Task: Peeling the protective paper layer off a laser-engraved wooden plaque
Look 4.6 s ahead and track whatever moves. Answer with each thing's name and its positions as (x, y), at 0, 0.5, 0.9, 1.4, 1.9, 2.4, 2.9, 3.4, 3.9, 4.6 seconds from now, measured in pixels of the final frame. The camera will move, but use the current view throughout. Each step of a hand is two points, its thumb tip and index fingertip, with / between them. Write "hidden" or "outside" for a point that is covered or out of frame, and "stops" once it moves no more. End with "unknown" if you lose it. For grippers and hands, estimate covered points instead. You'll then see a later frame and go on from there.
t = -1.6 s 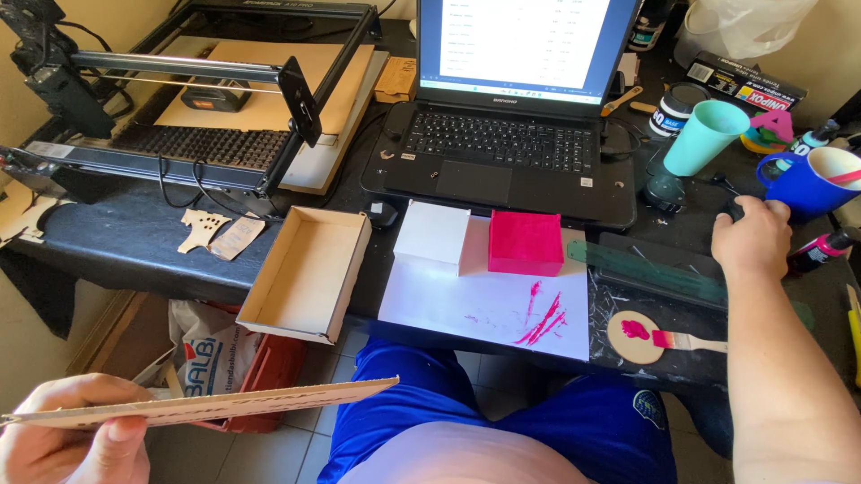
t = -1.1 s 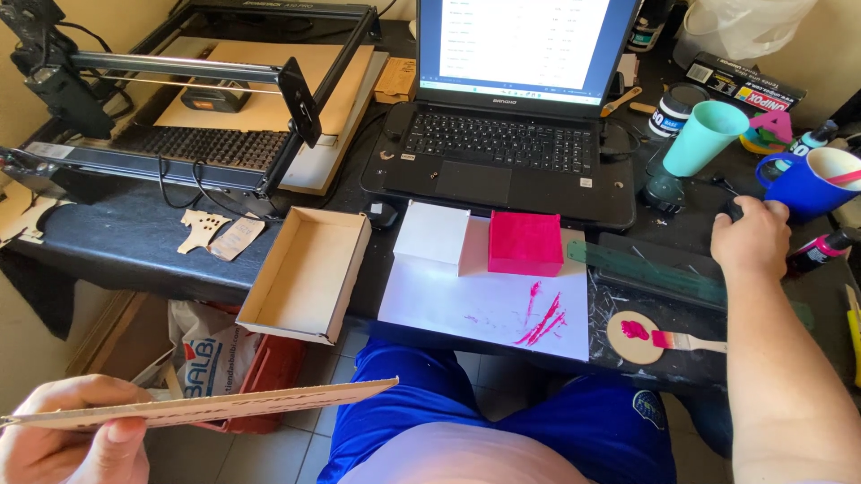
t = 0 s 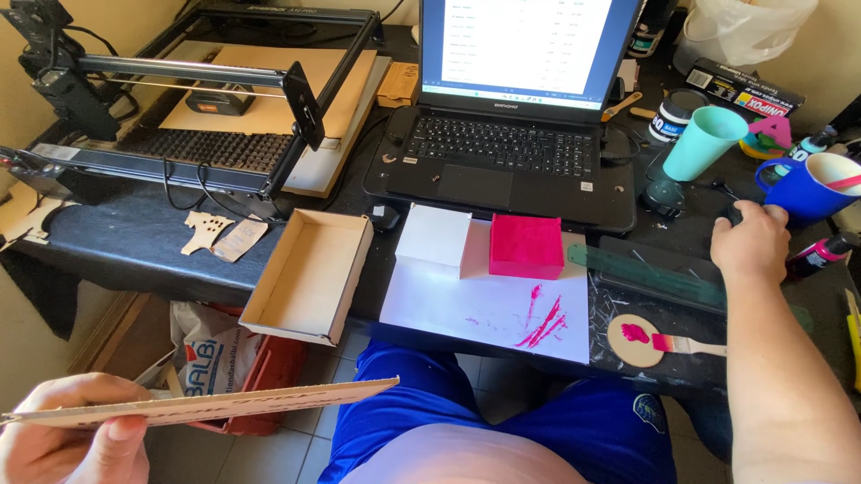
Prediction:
engraved wooden plaque: (204, 406) (208, 405) (208, 406) (209, 406) (208, 406) (206, 407) (207, 406) (213, 405) (219, 404) (223, 404)
left hand: (131, 418)/(131, 389) (137, 416)/(136, 388) (140, 416)/(139, 390) (137, 412)/(136, 388) (137, 415)/(138, 388) (130, 416)/(130, 388) (137, 413)/(132, 388) (142, 414)/(137, 385) (149, 409)/(141, 381) (149, 408)/(138, 380)

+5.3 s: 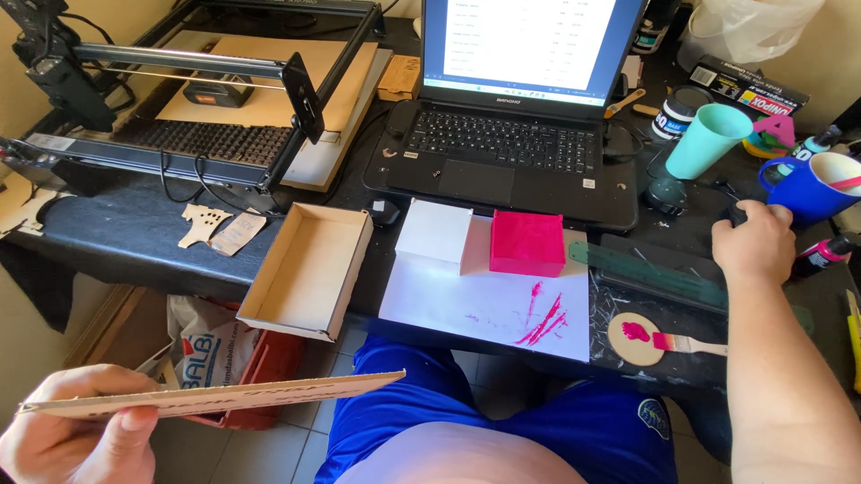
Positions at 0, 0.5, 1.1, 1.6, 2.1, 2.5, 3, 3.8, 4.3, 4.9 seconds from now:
left hand: (143, 403)/(133, 372) (151, 399)/(134, 373) (152, 402)/(140, 375) (143, 407)/(130, 374) (151, 405)/(137, 373) (148, 406)/(137, 374) (149, 409)/(137, 373) (141, 403)/(133, 373) (163, 394)/(148, 368) (162, 394)/(147, 371)

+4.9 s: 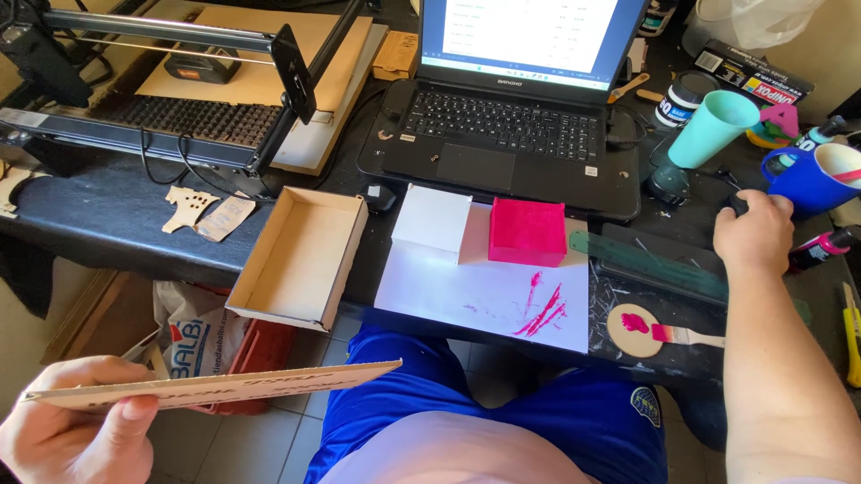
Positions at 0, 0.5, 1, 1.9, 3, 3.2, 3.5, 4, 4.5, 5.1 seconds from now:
engraved wooden plaque: (215, 389) (213, 387) (211, 387) (263, 374) (444, 342) (438, 361) (436, 371) (452, 386) (472, 390) (441, 420)
black computer mouse: (741, 204) (741, 201) (737, 202) (735, 224) stops
left hand: (147, 390)/(130, 365) (143, 391)/(124, 365) (137, 398)/(121, 367) (194, 376)/(178, 349) (372, 304)/(379, 305) (358, 328)/(366, 328) (354, 334)/(356, 342) (378, 366)/(373, 355) (394, 375)/(386, 371) (433, 432)/(429, 420)
right hand: (732, 211)/(737, 199) (724, 205)/(742, 189) (729, 211)/(747, 193) (750, 176)/(768, 180) (542, 392)/(528, 370) (530, 397)/(527, 401) (530, 399)/(514, 415) (589, 371)/(565, 369) (579, 401)/(561, 364) (474, 442)/(469, 426)

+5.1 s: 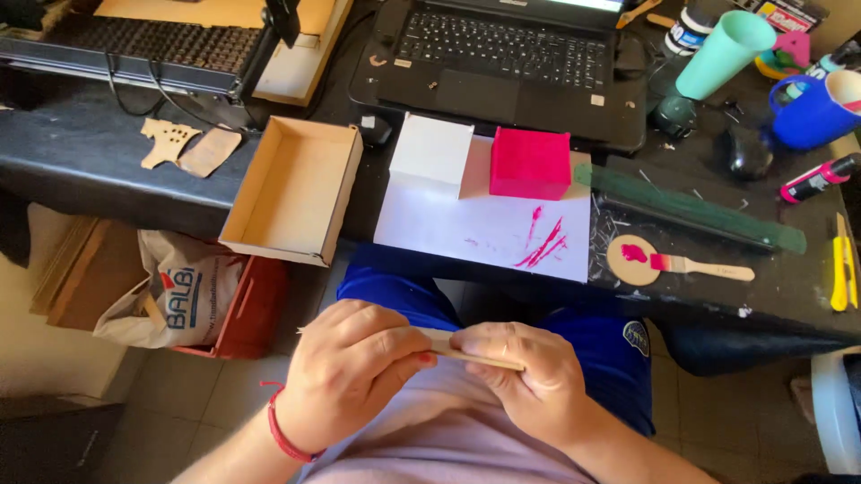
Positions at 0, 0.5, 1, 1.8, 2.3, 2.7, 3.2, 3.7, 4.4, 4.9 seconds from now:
engraved wooden plaque: (437, 343) (447, 348) (445, 351) (437, 335) (448, 325) (452, 307) (443, 283) (442, 287) (447, 302) (438, 302)
left hand: (430, 353)/(426, 341) (449, 354)/(439, 354) (446, 361)/(435, 363) (422, 338)/(418, 337) (433, 315)/(430, 319) (351, 276)/(303, 215) (367, 250)/(364, 257) (423, 282)/(405, 266) (429, 291)/(417, 273) (421, 285)/(402, 274)
right hand: (470, 363)/(465, 349) (475, 368)/(475, 353) (473, 377)/(472, 364) (485, 359)/(486, 347) (500, 346)/(501, 333) (536, 308)/(536, 306) (542, 298)/(539, 294) (468, 274)/(482, 262) (485, 283)/(490, 279) (479, 271)/(485, 271)

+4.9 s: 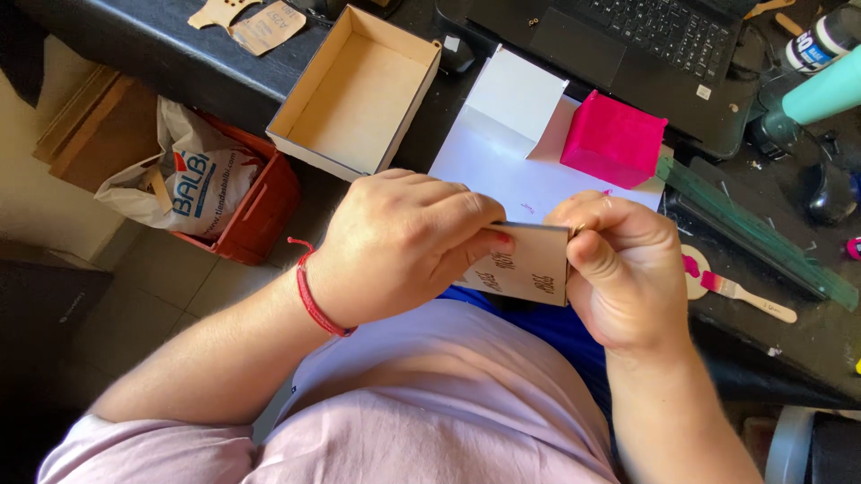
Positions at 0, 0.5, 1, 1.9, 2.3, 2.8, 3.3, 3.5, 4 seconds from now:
engraved wooden plaque: (518, 263) (521, 248) (517, 254) (422, 242) (406, 255) (416, 260) (416, 268) (418, 270) (407, 258)
left hand: (511, 240)/(486, 223) (496, 211)/(470, 202) (491, 213)/(469, 201) (349, 221)/(358, 220) (395, 247)/(387, 225) (412, 244)/(412, 243) (411, 250)/(409, 255) (404, 253)/(405, 262) (408, 247)/(409, 237)
right hand: (579, 243)/(570, 244) (583, 240)/(574, 251) (575, 241)/(563, 242) (486, 247)/(486, 231) (437, 247)/(436, 248) (435, 245)/(433, 246) (437, 252)/(432, 258) (434, 255)/(427, 260) (423, 260)/(422, 239)

